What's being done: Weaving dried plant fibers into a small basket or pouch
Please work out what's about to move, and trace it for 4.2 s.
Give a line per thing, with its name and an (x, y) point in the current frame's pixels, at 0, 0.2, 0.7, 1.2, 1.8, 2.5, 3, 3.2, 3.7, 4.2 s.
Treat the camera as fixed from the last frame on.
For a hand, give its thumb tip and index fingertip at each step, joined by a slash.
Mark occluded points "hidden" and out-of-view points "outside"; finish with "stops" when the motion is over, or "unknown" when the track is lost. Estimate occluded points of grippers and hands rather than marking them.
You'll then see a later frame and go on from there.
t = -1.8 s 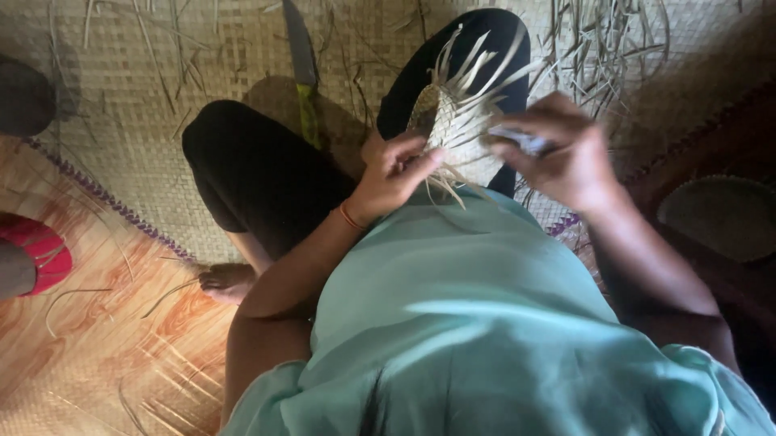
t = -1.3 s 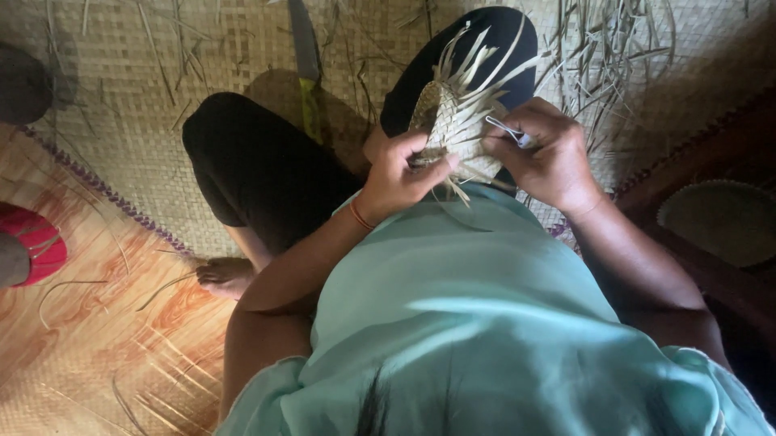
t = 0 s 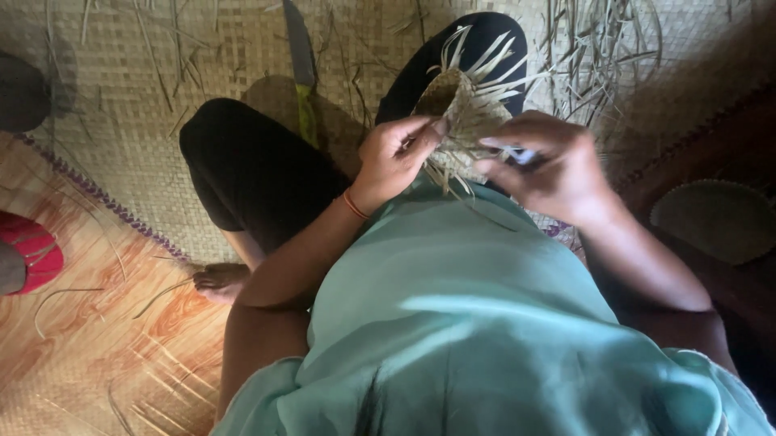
small woven fiber basket: (463, 124) (461, 118) (465, 119) (470, 125) (478, 122) (469, 117) (471, 117) (470, 123) (480, 106) (484, 108)
thin metal weaving tool: (509, 151) (478, 148) (474, 149) (497, 102) (519, 88) (489, 117) (472, 133) (472, 138) (473, 132) (481, 130)
left hand: (438, 124)/(447, 137) (442, 126)/(453, 128) (447, 128)/(458, 130) (462, 145)/(461, 123) (451, 132)/(452, 134) (456, 119)/(453, 142) (454, 120)/(446, 141) (459, 126)/(448, 148) (452, 146)/(445, 97) (465, 141)/(469, 137)
right hand: (480, 153)/(483, 145) (474, 150)/(470, 141) (489, 155)/(482, 149) (485, 135)/(476, 138) (536, 121)/(524, 119) (528, 142)/(496, 138) (510, 135)/(483, 131) (498, 137)/(481, 136) (499, 131)/(491, 128) (505, 129)/(501, 132)

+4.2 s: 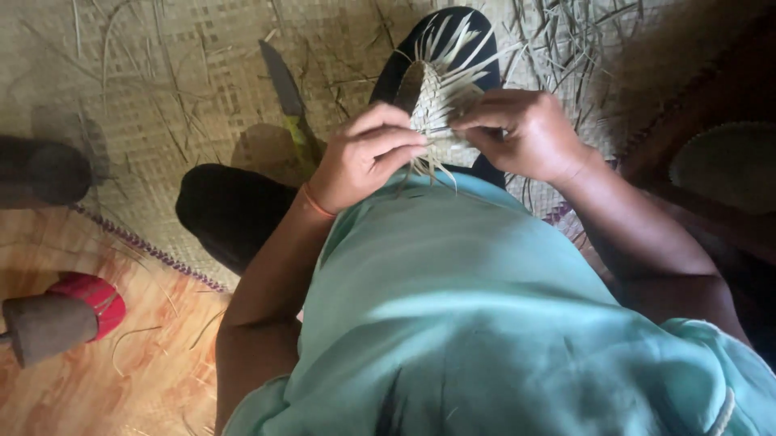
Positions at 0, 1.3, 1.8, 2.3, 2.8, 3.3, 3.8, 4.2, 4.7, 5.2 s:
thin metal weaving tool: (441, 131) (438, 124) (435, 127) (443, 127) (453, 133) (461, 132) (478, 94) (461, 127) (458, 118) (480, 100)
left hand: (422, 146)/(425, 141) (411, 136)/(403, 135) (413, 134)/(399, 137) (419, 138)/(407, 145) (423, 142)/(412, 142) (426, 140)/(409, 121) (416, 140)/(400, 111) (420, 142)/(399, 103) (419, 142)/(407, 102) (414, 147)/(396, 89)
right hand: (465, 126)/(460, 130) (468, 121)/(452, 115) (468, 121)/(451, 119) (472, 126)/(463, 120) (489, 137)/(474, 130) (498, 127)/(480, 120) (499, 108)/(490, 101) (445, 149)/(443, 127) (447, 129)/(450, 125) (479, 119)/(480, 115)

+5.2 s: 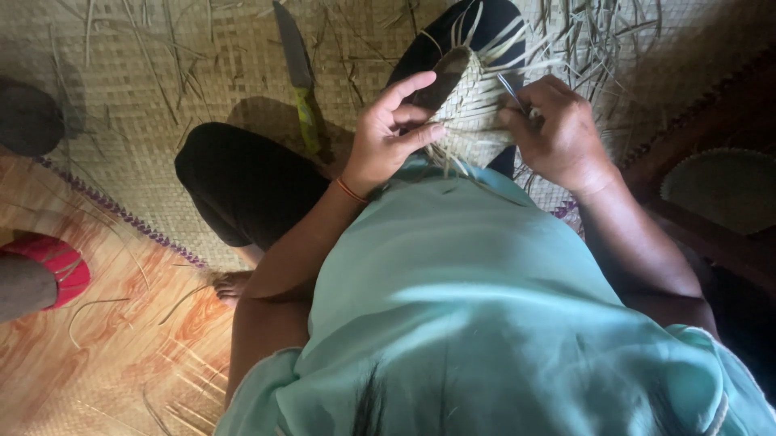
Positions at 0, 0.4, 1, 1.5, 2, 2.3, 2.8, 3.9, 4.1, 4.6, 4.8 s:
small woven fiber basket: (470, 107) (471, 109) (462, 107) (460, 112) (458, 115) (455, 114) (466, 115) (450, 85) (446, 83) (456, 95) (457, 96)
thin metal weaving tool: (513, 94) (514, 92) (509, 96) (499, 104) (506, 102) (503, 103) (535, 96) (473, 128) (473, 145) (463, 120) (460, 112)
left hand: (442, 136)/(430, 76) (444, 127)/(433, 81) (429, 117)/(438, 110) (427, 124)/(426, 106) (423, 109)/(430, 95) (436, 125)/(418, 141) (439, 122)/(438, 133) (459, 131)/(447, 93) (455, 127)/(441, 81) (435, 111)/(441, 82) (430, 110)/(442, 82)
right hand: (509, 114)/(510, 110) (503, 114)/(510, 110) (494, 116)/(496, 111) (481, 126)/(486, 121) (490, 122)/(496, 119) (486, 125)/(492, 123) (516, 118)/(521, 118) (437, 154)/(430, 152) (435, 156)/(422, 156) (493, 124)/(468, 110) (493, 126)/(470, 116)

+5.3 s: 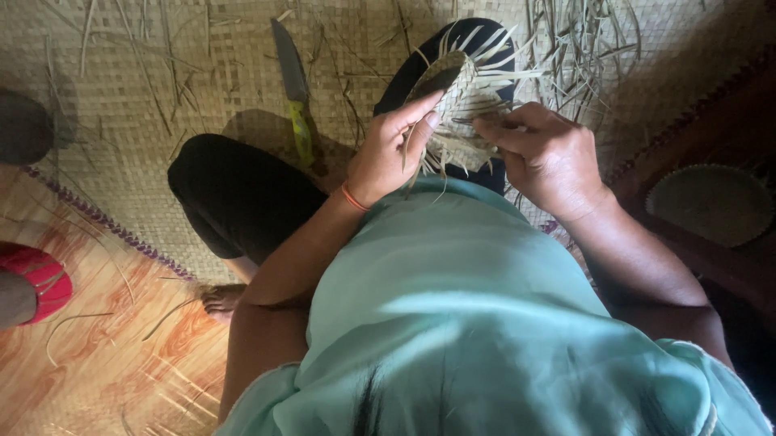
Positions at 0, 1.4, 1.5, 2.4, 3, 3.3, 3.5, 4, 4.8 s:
thin metal weaving tool: (467, 122) (455, 132) (453, 135) (453, 134) (451, 135) (450, 136) (448, 134) (454, 133) (455, 139)
left hand: (434, 118)/(448, 90) (435, 150)/(424, 84) (433, 143)/(431, 90) (413, 139)/(419, 104) (451, 157)/(456, 153) (435, 143)/(430, 136) (434, 144)/(429, 140) (431, 135)/(424, 139) (439, 138)/(429, 143)
right hand: (509, 139)/(482, 133) (481, 136)/(472, 133) (480, 138)/(472, 136) (480, 139)/(474, 136) (477, 140)/(468, 137) (477, 141)/(469, 139) (475, 140)/(465, 138) (487, 138)/(470, 135) (489, 147)/(472, 142)

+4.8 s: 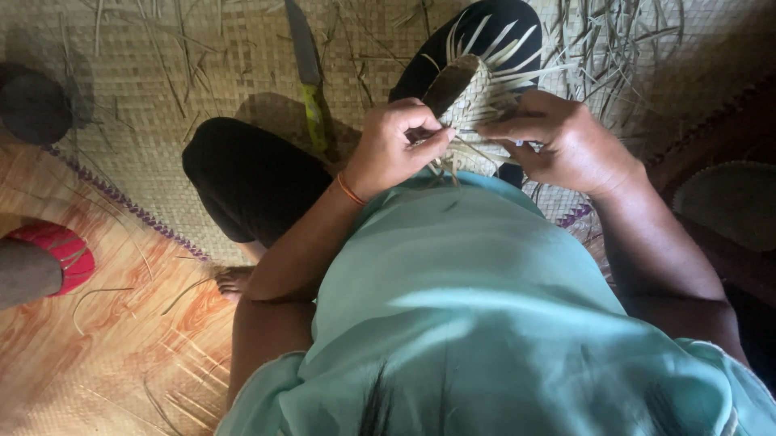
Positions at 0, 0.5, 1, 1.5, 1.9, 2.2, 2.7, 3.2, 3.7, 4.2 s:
thin metal weaving tool: (468, 131) (514, 137) (498, 108) (519, 139) (526, 133) (530, 129) (537, 122) (556, 108) stops
left hand: (451, 130)/(439, 135) (445, 133)/(435, 144) (458, 137)/(450, 138) (448, 134)/(435, 138) (452, 136)/(448, 131) (451, 133)/(444, 118) (449, 136)/(437, 107) (446, 140)/(438, 96) (452, 143)/(447, 106) (443, 139)/(446, 121)
right hand: (504, 140)/(486, 135) (514, 136)/(499, 134) (520, 119)/(507, 117) (477, 135)/(484, 128) (465, 137)/(470, 129) (469, 134)/(472, 128) (517, 123)/(518, 119) stops

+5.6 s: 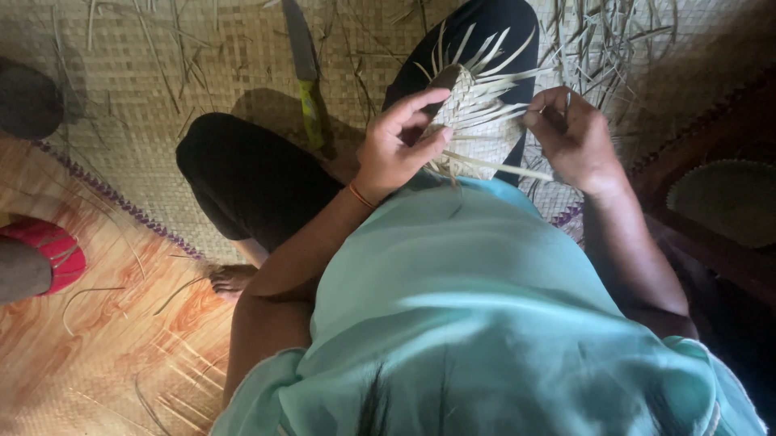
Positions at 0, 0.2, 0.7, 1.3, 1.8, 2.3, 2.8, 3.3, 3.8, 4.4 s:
small woven fiber basket: (472, 120) (472, 118) (460, 119) (468, 96) (479, 108) (450, 112) (452, 105) (456, 103) stops
thin metal weaving tool: (567, 104) (570, 100) (514, 143) (503, 125) (564, 31) (539, 193) (494, 153) (461, 124) (456, 126) (455, 123)
left hand: (449, 135)/(448, 94) (452, 134)/(441, 78) (438, 122)/(431, 71) (458, 130)/(471, 88) (456, 115)/(461, 76) (420, 112)/(435, 78) (431, 116)/(444, 79) (435, 117)/(447, 80) (437, 119)/(448, 77) (440, 120)/(443, 72)
right hand: (528, 115)/(528, 109) (534, 114)/(534, 108) (493, 151)/(498, 136) (474, 141)/(474, 132) (577, 37)/outside (571, 162)/(530, 138) (508, 140)/(486, 135) (511, 134)/(481, 131) (516, 143)/(477, 127) (496, 128)/(474, 130)

